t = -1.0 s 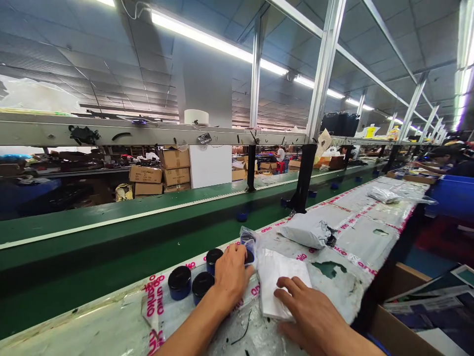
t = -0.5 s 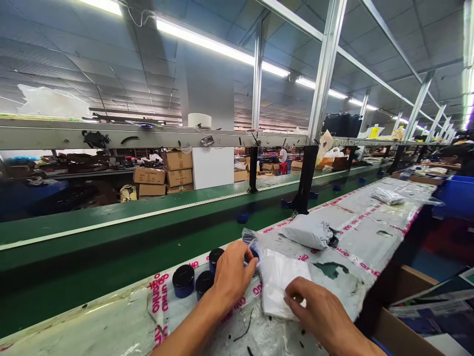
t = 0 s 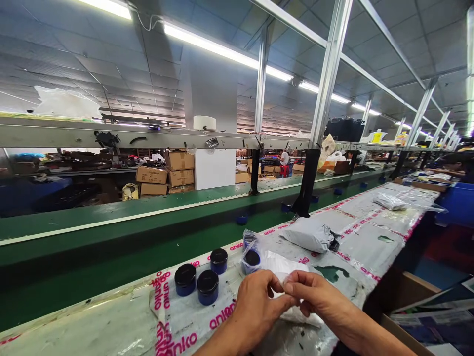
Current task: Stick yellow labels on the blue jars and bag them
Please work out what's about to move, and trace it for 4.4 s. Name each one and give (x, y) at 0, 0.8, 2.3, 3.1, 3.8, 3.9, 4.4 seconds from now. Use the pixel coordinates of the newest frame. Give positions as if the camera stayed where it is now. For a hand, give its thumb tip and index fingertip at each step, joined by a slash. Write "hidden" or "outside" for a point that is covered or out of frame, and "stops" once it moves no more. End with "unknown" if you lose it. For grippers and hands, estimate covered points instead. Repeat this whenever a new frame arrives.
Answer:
blue jar with black lid: (218, 260) hidden (218, 262) (217, 248) (227, 255) stops
small clear plastic bag: (287, 295) (236, 265) (218, 254) (218, 245) (230, 250) stops
left hand: (294, 298)/(285, 299) (218, 269)/(221, 273) (208, 262)/(208, 267) (215, 255)/(211, 253) (220, 242)/(218, 246) (219, 240)/(219, 242) (230, 260)/(235, 263)
right hand: (284, 286)/(291, 295) (255, 255)/(250, 258) (229, 273)/(230, 275) (229, 249)/(229, 250) (251, 230)/(249, 230) (257, 229)/(254, 229) (293, 315)/(282, 303)

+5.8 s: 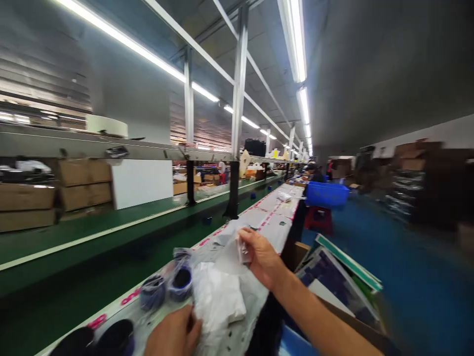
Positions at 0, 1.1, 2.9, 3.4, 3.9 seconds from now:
blue jar with black lid: (117, 341) (117, 341) hidden hidden (146, 319)
small clear plastic bag: (233, 253) (113, 296) hidden hidden (148, 317)
left hand: (195, 324)/(195, 333) (74, 336)/(84, 343) unknown
right hand: (236, 237)/(236, 241) (132, 294)/(125, 302) unknown

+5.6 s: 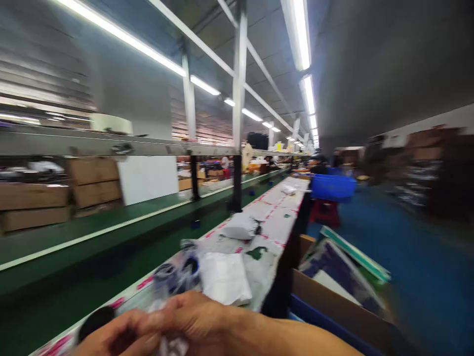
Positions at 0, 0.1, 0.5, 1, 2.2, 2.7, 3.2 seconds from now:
blue jar with black lid: (96, 324) (96, 324) (96, 324) (96, 324) (96, 324) outside (80, 331)
small clear plastic bag: (167, 334) (165, 347) outside (73, 330) (105, 309) (100, 335) (95, 318)
right hand: (144, 337)/(154, 338) (139, 325)/(144, 342) outside outside/(77, 338) (117, 317)/(121, 314) outside/(119, 355) (100, 332)/(111, 329)

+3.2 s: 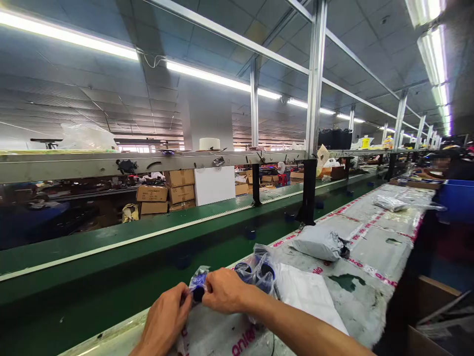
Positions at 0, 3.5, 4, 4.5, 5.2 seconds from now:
blue jar with black lid: (199, 287) (223, 317) stops
small clear plastic bag: (199, 281) (223, 308) stops
right hand: (207, 293)/(212, 295) outside/(218, 334) outside/(218, 349) outside outside

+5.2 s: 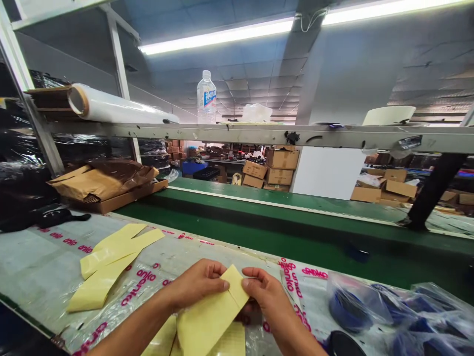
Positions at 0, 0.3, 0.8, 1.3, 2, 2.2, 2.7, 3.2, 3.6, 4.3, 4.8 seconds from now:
yellow label sheet: (213, 314) (234, 317) (249, 324) (273, 327) (256, 344) (257, 345) (260, 344) (261, 348) (258, 353) (249, 335) (253, 298)
small clear sticker label: hidden hidden hidden hidden hidden hidden hidden hidden hidden (287, 311) (364, 336)
left hand: (233, 284)/(235, 286) (249, 284)/(242, 298) (261, 294)/(251, 306) (262, 293)/(256, 311) (264, 299)/(258, 324) (265, 301)/(258, 326) (265, 303)/(261, 325) (265, 308)/(260, 329) (266, 309)/(259, 333) (254, 299)/(251, 314) (252, 270)/(248, 273)
right hand: (242, 276)/(242, 274) (265, 281)/(259, 282) (262, 303)/(254, 298) (263, 314)/(257, 303) (264, 314)/(261, 318) (265, 314)/(266, 322) (265, 313)/(265, 322) (267, 320)/(269, 332) (272, 328)/(269, 335) (289, 308)/(289, 318) (375, 338)/outside

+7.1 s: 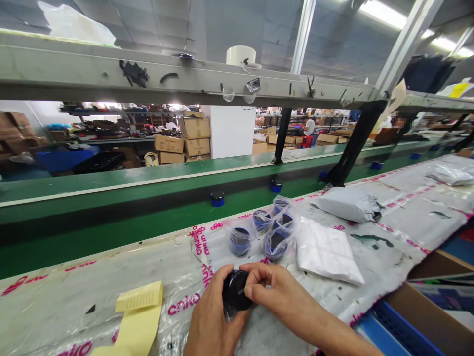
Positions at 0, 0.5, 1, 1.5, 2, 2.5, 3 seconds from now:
blue jar with black lid: (237, 291) (237, 290) (237, 289) (239, 290) (240, 291) (234, 281) (238, 278)
small clear sticker label: (241, 292) (243, 289) (243, 289) (244, 290) (241, 289) (238, 282) (237, 274)
left hand: (239, 306)/(233, 269) (242, 300)/(235, 269) (242, 300)/(235, 268) (242, 300)/(236, 268) (242, 299)/(236, 268) (238, 293)/(229, 265) (232, 284)/(221, 260)
right hand: (250, 291)/(254, 298) (250, 288)/(253, 296) (251, 289)/(253, 296) (251, 292)/(251, 297) (244, 285)/(245, 273) (244, 281)/(242, 268) (327, 258)/(321, 249)

